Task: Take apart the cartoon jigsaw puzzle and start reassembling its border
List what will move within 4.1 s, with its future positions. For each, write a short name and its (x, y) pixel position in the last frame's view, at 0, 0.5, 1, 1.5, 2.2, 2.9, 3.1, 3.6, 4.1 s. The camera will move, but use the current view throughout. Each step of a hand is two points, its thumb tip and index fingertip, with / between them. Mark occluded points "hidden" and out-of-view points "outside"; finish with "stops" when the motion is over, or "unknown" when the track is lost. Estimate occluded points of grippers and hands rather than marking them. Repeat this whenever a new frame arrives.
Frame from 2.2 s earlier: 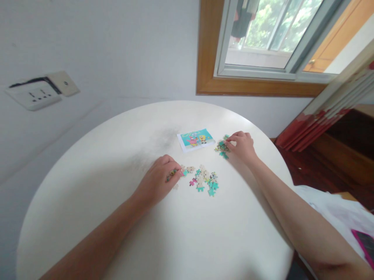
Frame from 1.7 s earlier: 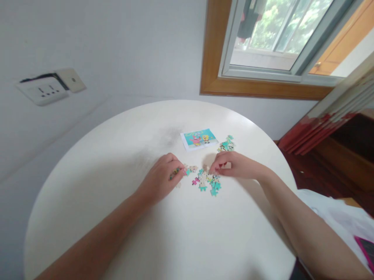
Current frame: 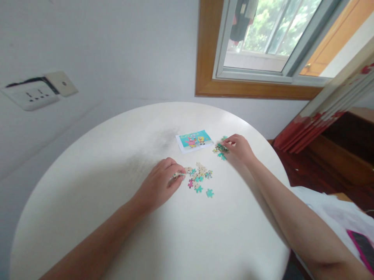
left hand: (180, 176)/(184, 175) (180, 177)/(184, 175) (186, 184)/(191, 180) (187, 190)/(193, 186) (185, 186)/(190, 186) (187, 183)/(190, 183) (186, 180)/(191, 175) stops
right hand: (223, 142)/(224, 145) (217, 168)/(211, 169) (215, 193)/(207, 189) (206, 192)/(199, 187) (211, 177)/(206, 176) (196, 183)/(195, 187) (208, 156)/(209, 162) (227, 141)/(229, 145) (206, 178)/(200, 176)

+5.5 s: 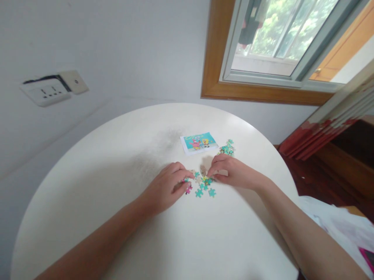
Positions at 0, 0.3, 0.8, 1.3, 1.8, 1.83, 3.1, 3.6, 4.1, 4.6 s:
left hand: (187, 182)/(193, 179) (187, 182)/(192, 179) (187, 183)/(193, 179) (187, 182)/(193, 180) (187, 182)/(193, 179) (187, 182)/(193, 179) (174, 165)/(180, 160) (170, 168)/(174, 166) (166, 182)/(170, 181) (171, 183)/(179, 185)
right hand: (215, 176)/(208, 178) (219, 169)/(211, 171) (210, 175)/(204, 169) (218, 175)/(212, 174) (220, 166)/(216, 169) (221, 166)/(216, 170) (227, 165)/(221, 165) (211, 172)/(203, 172) (204, 176)/(196, 175) (204, 176)/(196, 172)

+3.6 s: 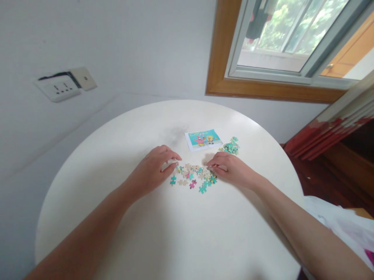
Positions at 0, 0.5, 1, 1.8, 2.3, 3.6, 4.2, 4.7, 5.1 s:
left hand: (175, 163)/(179, 161) (171, 176)/(175, 175) (176, 177)/(183, 179) (172, 177)/(187, 179) (167, 170)/(179, 169) (171, 170)/(178, 167) (171, 171)/(180, 169) (190, 181)/(201, 177) (187, 180)/(194, 178)
right hand: (215, 168)/(207, 168) (208, 172)/(200, 171) (208, 171)/(200, 168) (207, 174)/(198, 168) (208, 171)/(198, 163) (208, 160)/(205, 163) (207, 162)/(205, 163) (213, 161)/(207, 161) (218, 167)/(213, 166)

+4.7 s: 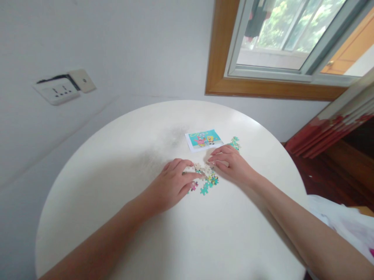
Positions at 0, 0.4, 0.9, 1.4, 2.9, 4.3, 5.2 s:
bunch of multicoloured inner puzzle pieces: (202, 178) (202, 178) (202, 178) (202, 178) (202, 178) (189, 175) hidden
left hand: (191, 182)/(202, 178) (188, 181)/(195, 180) (171, 168)/(176, 168) (174, 169)/(178, 168) (164, 171)/(172, 164) (221, 187)/(221, 169) (172, 163)/(176, 158)
right hand: (214, 162)/(208, 162) (219, 167)/(214, 166) (218, 169)/(213, 168) (217, 180)/(213, 176) (219, 177)/(215, 179) (225, 155)/(217, 153) (240, 140)/(232, 138)

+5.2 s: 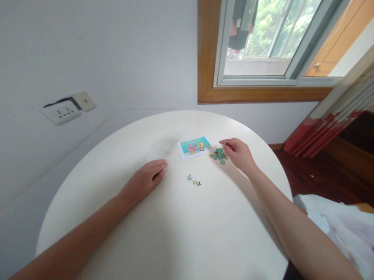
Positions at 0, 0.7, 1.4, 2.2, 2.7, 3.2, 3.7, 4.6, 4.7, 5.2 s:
cartoon picture card: (195, 147) (195, 147) (195, 147) (195, 147) (195, 147) (185, 149) (192, 147) (192, 151) stops
bunch of turquoise puzzle edge pieces: (219, 155) (219, 155) (219, 154) (216, 157) (203, 172) (192, 187) (184, 205) (193, 205) stops
bunch of multicoloured inner puzzle pieces: hidden (145, 176) (150, 174) (153, 172) (144, 171) (134, 175) stops
left hand: (164, 172)/(169, 167) (193, 199)/(199, 182) (159, 170)/(163, 166) (162, 169)/(161, 169) (152, 165)/(153, 165) (171, 167)/(176, 157) (190, 164)/(196, 156) (186, 159)/(195, 155) (180, 164)/(190, 159) (177, 186)/(178, 180)
right hand: (226, 146)/(220, 144) (228, 145)/(223, 143) (215, 151)/(218, 141) (212, 157)/(211, 155) (198, 174)/(196, 172) (187, 190)/(182, 187) (180, 217)/(175, 212) (202, 172)/(200, 178) (203, 172)/(198, 176) (196, 188)/(188, 188)

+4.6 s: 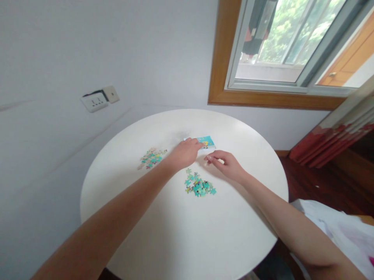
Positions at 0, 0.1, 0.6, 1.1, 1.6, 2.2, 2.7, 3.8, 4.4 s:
left hand: (195, 150)/(203, 147) (190, 153)/(198, 150) (186, 170)/(187, 166) (187, 170)/(189, 169) (192, 185)/(198, 180) (192, 184)/(196, 180) (189, 185)/(195, 183) (189, 185)/(195, 183) (189, 172)/(192, 171)
right hand: (209, 159)/(206, 164) (209, 160)/(205, 163) (203, 173)/(195, 172) (202, 183)/(195, 179) (204, 186)/(203, 184) (211, 168)/(212, 168) (205, 187)/(199, 185) (206, 184)/(202, 186) (199, 173)/(198, 173)

